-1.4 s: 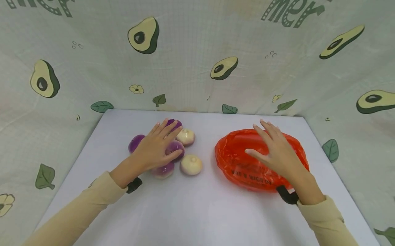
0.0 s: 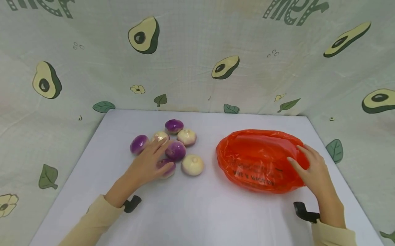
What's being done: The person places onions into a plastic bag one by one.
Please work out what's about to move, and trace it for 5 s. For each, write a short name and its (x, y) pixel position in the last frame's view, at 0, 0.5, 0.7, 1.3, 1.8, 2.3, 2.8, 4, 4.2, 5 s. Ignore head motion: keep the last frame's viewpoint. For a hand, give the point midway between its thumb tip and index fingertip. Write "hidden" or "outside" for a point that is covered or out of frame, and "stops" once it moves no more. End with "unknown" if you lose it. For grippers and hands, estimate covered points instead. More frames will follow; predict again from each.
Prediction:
red plastic bag: (263, 161) (263, 161) (263, 161) (256, 160) (255, 151) stops
purple and white onion: (165, 169) (165, 169) (165, 169) (165, 168) (166, 169) (165, 169) (165, 169) (180, 163) (186, 161) (222, 154)
left hand: (170, 154) (166, 159) (165, 162) (167, 169) (167, 171) (167, 170) (167, 171) (180, 163) (188, 162) (224, 155)
right hand: (298, 153) (308, 158) (309, 159) (303, 157) stops

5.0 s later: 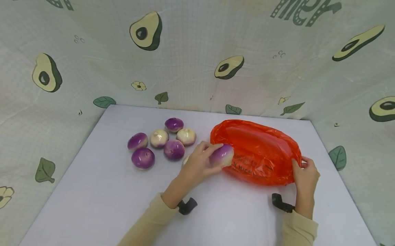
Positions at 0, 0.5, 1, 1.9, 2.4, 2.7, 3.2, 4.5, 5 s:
purple and white onion: (222, 156) (242, 156) (248, 154) (261, 160) (264, 165) (266, 170) stops
left hand: (224, 157) (245, 156) (254, 154) (268, 160) (271, 166) (270, 170) (270, 170) (266, 161) (254, 157)

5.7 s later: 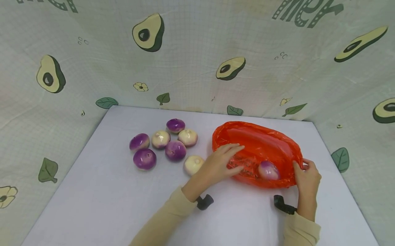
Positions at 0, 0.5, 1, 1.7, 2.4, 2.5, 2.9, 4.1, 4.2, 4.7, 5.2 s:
left hand: (246, 159) (238, 160) (227, 159) (213, 159) (200, 162) (199, 162) (197, 165) (197, 167) (197, 167) (197, 166) (199, 164)

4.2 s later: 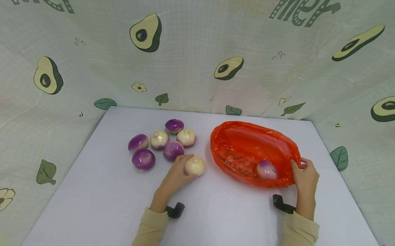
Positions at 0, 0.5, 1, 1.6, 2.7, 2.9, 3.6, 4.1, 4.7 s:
cream white onion: (194, 166) (194, 165) (197, 163) (200, 162) (208, 160) (211, 159) (222, 157) (230, 157) (241, 158)
left hand: (195, 167) (196, 166) (198, 164) (200, 163) (209, 160) (211, 160) (222, 157) (232, 158) (243, 160)

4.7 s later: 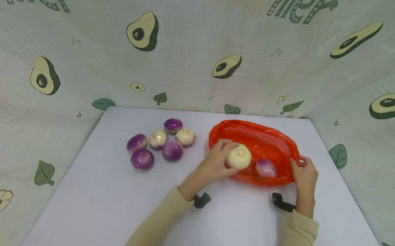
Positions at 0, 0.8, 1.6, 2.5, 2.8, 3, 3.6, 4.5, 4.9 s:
cream white onion: (238, 157) (244, 156) (245, 158) (249, 161) (249, 161) (248, 161) (248, 165) (249, 168) (247, 169)
left hand: (242, 159) (248, 157) (252, 158) (256, 162) stops

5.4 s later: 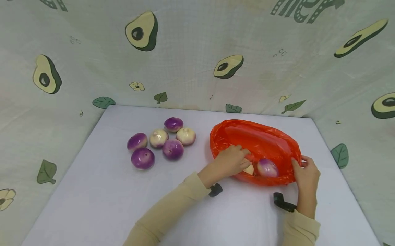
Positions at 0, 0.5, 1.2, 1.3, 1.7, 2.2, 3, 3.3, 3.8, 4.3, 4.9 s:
left hand: (253, 161) (244, 154) (221, 143) (218, 142) (204, 139) (182, 140) (171, 144) (172, 144) (175, 148) stops

